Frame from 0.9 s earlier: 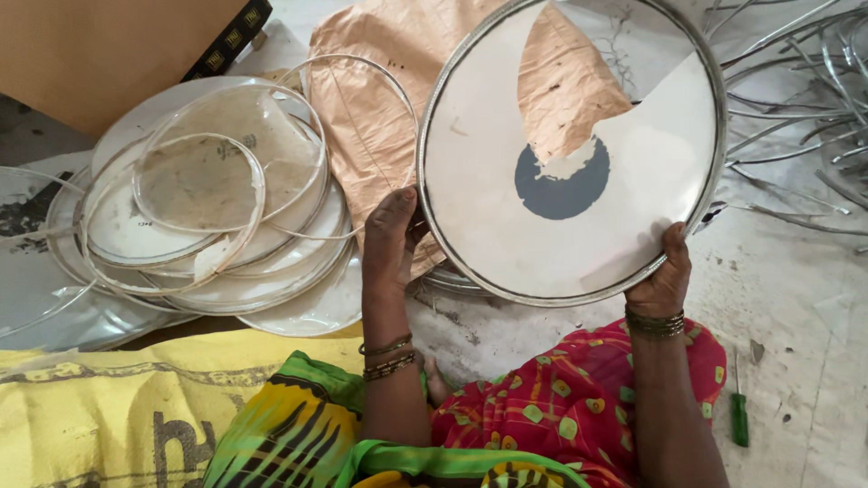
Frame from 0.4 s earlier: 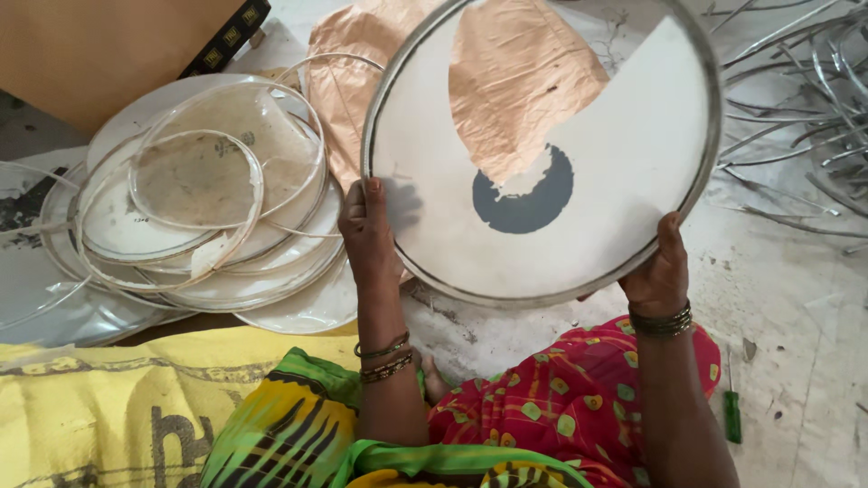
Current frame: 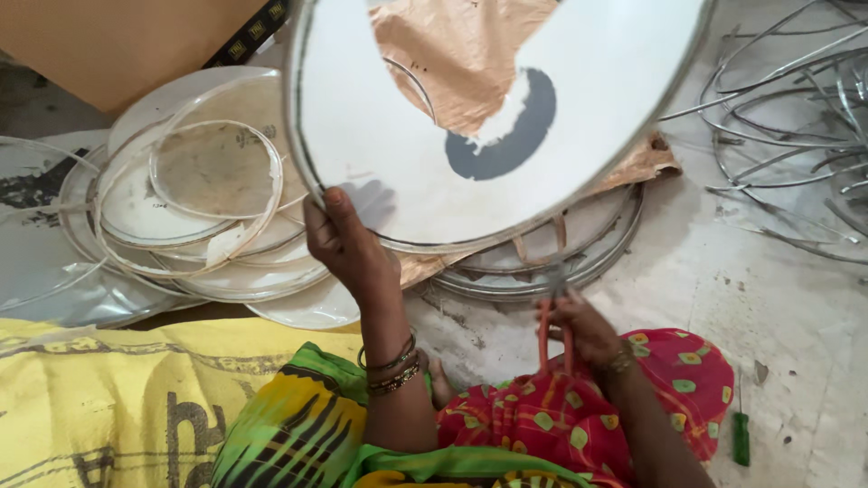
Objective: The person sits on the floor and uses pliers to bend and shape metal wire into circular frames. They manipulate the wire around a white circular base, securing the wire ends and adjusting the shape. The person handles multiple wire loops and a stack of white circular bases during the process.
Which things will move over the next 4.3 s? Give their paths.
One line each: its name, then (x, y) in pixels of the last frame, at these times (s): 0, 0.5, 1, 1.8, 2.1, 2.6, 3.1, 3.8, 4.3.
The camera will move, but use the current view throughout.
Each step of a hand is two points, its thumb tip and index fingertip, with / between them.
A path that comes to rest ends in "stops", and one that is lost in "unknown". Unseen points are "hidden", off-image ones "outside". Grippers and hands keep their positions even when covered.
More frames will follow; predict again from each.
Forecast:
torn white drumhead with metal rim and dark center: (499, 79) (462, 62) (450, 60) (498, 63) (509, 60) (471, 60) (481, 88) (669, 323) (474, 82)
red-handled pliers: (556, 323) (514, 349) (553, 314) (545, 299) (548, 296) (554, 278) (557, 290) stops
left hand: (330, 194)/(349, 212) (303, 202)/(329, 223) (299, 198)/(327, 229) (324, 192)/(349, 222) (323, 192)/(349, 222) (312, 203)/(340, 214) (323, 157)/(329, 187) (674, 369)/(687, 362) (330, 79)/(338, 84)
right hand: (546, 316)/(545, 284) (512, 364)/(529, 365) (555, 332)/(522, 302) (548, 317)/(526, 299) (545, 309)/(526, 286) (545, 303)/(554, 280) (549, 315)/(553, 309) (575, 315)/(571, 320) (544, 314)/(551, 308)

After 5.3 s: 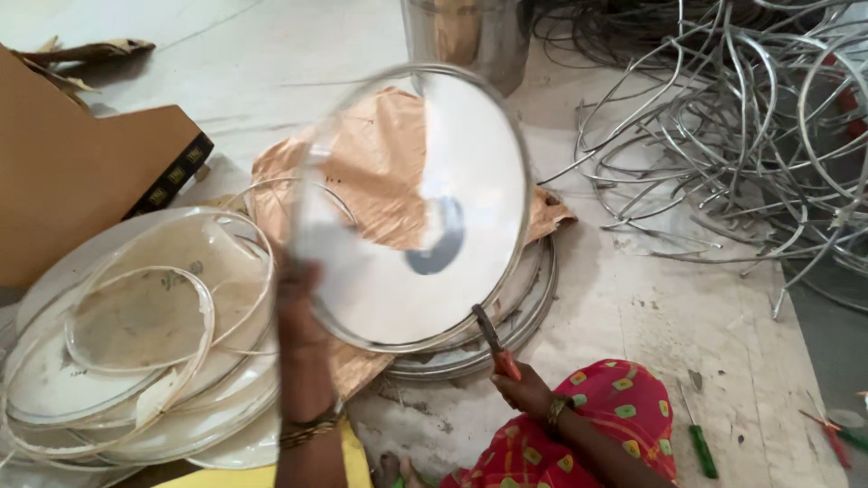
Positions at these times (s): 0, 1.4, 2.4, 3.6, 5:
torn white drumhead with metal rim and dark center: (411, 207) (489, 252) (390, 221) (612, 368) (433, 236)
red-handled pliers: (500, 355) (521, 358) (497, 366) hidden (491, 366)
left hand: (317, 261)/(303, 241) (390, 291)/(399, 279) (294, 238)/(272, 207) (613, 457)/(665, 419) (371, 289)/(347, 245)
right hand: (493, 376)/(498, 379) (497, 374)/(502, 364) (490, 393)/(497, 396) (518, 389)/(522, 395) (484, 388)/(489, 390)

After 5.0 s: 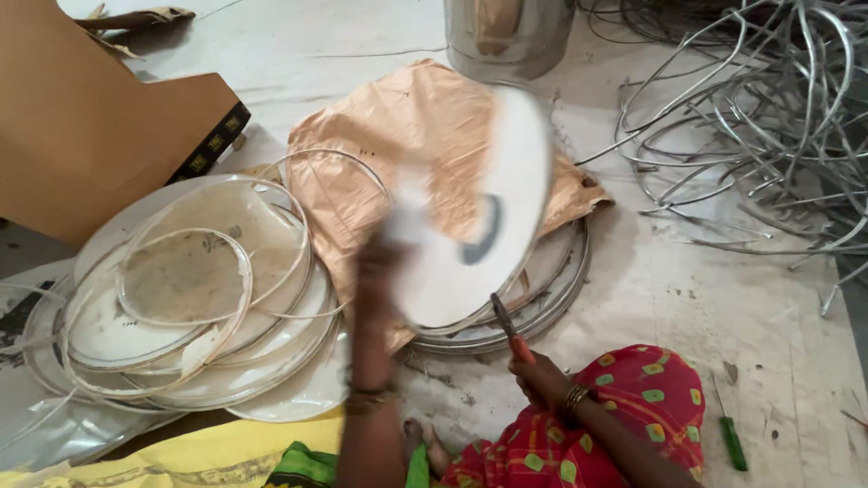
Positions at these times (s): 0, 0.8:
torn white drumhead with metal rim and dark center: (468, 210) (436, 221)
red-handled pliers: (517, 344) (544, 339)
left hand: (407, 257)/(385, 213) (317, 253)/(319, 237)
right hand: (509, 365)/(514, 367) (530, 376)/(534, 368)

